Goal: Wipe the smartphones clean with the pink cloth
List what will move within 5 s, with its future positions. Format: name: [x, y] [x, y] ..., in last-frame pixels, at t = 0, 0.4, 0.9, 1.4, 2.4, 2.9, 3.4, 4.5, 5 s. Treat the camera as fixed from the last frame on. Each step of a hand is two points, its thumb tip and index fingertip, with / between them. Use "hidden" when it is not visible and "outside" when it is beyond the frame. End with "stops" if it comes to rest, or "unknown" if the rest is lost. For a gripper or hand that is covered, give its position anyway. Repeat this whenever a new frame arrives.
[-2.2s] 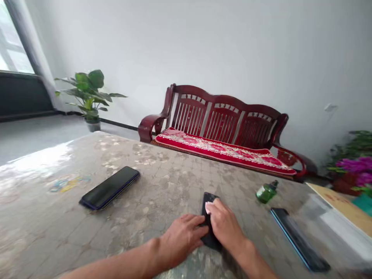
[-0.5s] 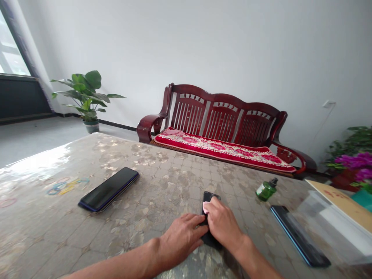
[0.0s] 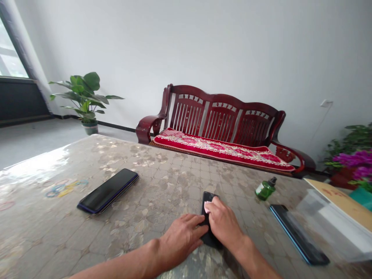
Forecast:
black smartphone: [212, 221] [212, 220] [212, 220] [212, 219] [210, 219] [209, 218] [205, 206] [200, 205] [202, 204]
small pink cloth: [207, 206] [209, 199] [212, 196] [206, 199] [214, 190] [216, 188] [215, 190] [202, 201] [202, 206]
left hand: [203, 243]/[211, 233] [202, 244]/[210, 232] [202, 243]/[211, 232] [202, 243]/[211, 231] [195, 226]/[215, 210] [194, 227]/[218, 209] [196, 219]/[190, 197] [192, 215]/[188, 199] [192, 215]/[189, 197]
right hand: [215, 211]/[207, 213] [216, 202]/[208, 204] [218, 200]/[210, 200] [212, 203]/[204, 203] [214, 190]/[212, 187] [217, 190]/[214, 186] [217, 192]/[213, 189] [209, 206]/[201, 207] [208, 211]/[200, 212]

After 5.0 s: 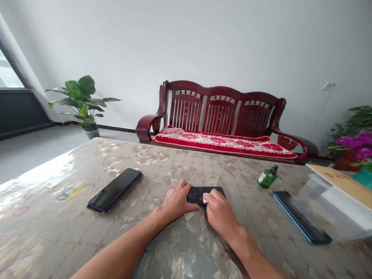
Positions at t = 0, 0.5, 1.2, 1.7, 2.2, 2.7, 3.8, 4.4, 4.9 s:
small pink cloth: [206, 198] [213, 197] [205, 198] [207, 192] [204, 191] [218, 197] [208, 201] [202, 202] [217, 193]
right hand: [212, 202]/[204, 204] [218, 200]/[210, 201] [211, 200]/[205, 202] [213, 196]/[206, 198] [209, 194]/[203, 196] [225, 199]/[218, 201] [216, 204]/[207, 205] [209, 206]/[202, 208] [223, 197]/[214, 196]

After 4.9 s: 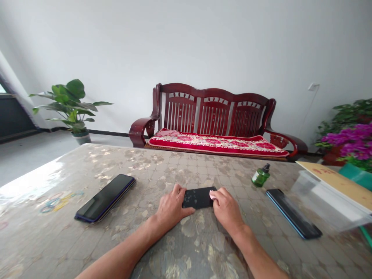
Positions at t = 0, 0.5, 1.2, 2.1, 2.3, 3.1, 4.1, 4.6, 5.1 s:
black smartphone: [199, 198] [208, 211] [213, 216] [213, 216] [213, 216] [212, 211] stops
small pink cloth: [212, 195] [211, 188] [210, 191] [204, 196] [204, 201] [206, 190] [210, 195] [211, 199] [211, 200]
left hand: [191, 208]/[186, 194] [204, 238]/[196, 218] [213, 254]/[212, 223] [209, 247]/[210, 230] [210, 245]/[209, 233] [208, 239]/[207, 229] [207, 239]/[208, 227] [208, 239]/[208, 228] [206, 235]/[208, 225]
right hand: [218, 199]/[210, 198] [216, 191]/[209, 188] [215, 194]/[207, 190] [210, 199]/[203, 203] [210, 202]/[202, 207] [212, 191]/[203, 193] [217, 198]/[208, 198] [218, 200]/[211, 203] [216, 200]/[212, 205]

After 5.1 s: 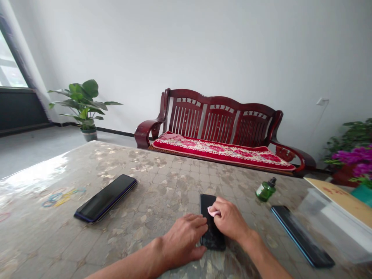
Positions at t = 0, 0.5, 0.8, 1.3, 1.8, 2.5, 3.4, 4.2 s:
small pink cloth: [212, 211] [212, 212] [211, 204] [207, 200] [202, 199] [206, 209] [209, 204] [208, 204]
right hand: [218, 211]/[213, 217] [219, 214]/[213, 218] [217, 207]/[210, 211] [213, 205]/[205, 207] [210, 204]/[201, 206] [214, 210]/[207, 214] [217, 207]/[208, 209] [216, 207]/[208, 209]

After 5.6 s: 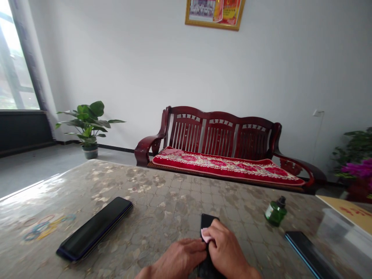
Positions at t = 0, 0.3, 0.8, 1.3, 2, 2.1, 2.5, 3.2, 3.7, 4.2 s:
black smartphone: [212, 248] [212, 248] [212, 249] [212, 251] [210, 257] [210, 258] [209, 256] [207, 238] [203, 231] [203, 232]
small pink cloth: [206, 235] [209, 228] [211, 220] [211, 219] [215, 221] [216, 220] [217, 219] [224, 212] [215, 217] [219, 218]
left hand: outside/[210, 266] outside/[210, 268] outside/[210, 263] outside/[209, 250] outside/[212, 255] outside/[213, 257] outside/[210, 253] [192, 248]/[202, 240] [191, 234]/[193, 232] [190, 234]/[194, 232]
right hand: [216, 239]/[204, 240] [218, 234]/[206, 233] [218, 224]/[209, 220] [215, 224]/[207, 220] [217, 221]/[212, 221] [217, 221]/[212, 221] [217, 218]/[213, 218] [224, 211]/[221, 215] [221, 221]/[211, 215] [225, 223]/[216, 214]

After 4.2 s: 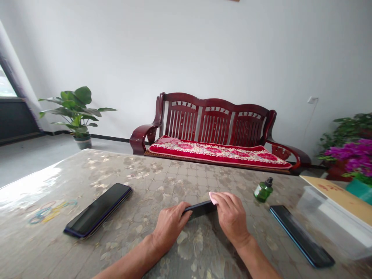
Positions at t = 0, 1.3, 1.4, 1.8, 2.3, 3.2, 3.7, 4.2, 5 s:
black smartphone: [198, 209] [197, 210] [197, 210] [197, 210] [197, 209] [197, 210] [200, 209] [206, 206] [200, 201]
small pink cloth: [213, 198] [209, 200] [202, 203] [211, 200] [206, 201] [199, 205] [217, 196] [217, 196] [206, 192]
left hand: [187, 211]/[190, 210] [187, 211]/[189, 210] [187, 211]/[190, 210] [187, 211]/[190, 210] [187, 210]/[189, 209] [187, 210]/[189, 209] [186, 209]/[189, 208] [205, 207]/[203, 205] [200, 198]/[203, 195]
right hand: [218, 201]/[210, 194] [215, 202]/[206, 196] [207, 206]/[199, 198] [217, 202]/[209, 195] [212, 202]/[204, 196] [204, 208]/[197, 199] [224, 199]/[216, 193] [223, 200]/[215, 192] [212, 198]/[205, 186]

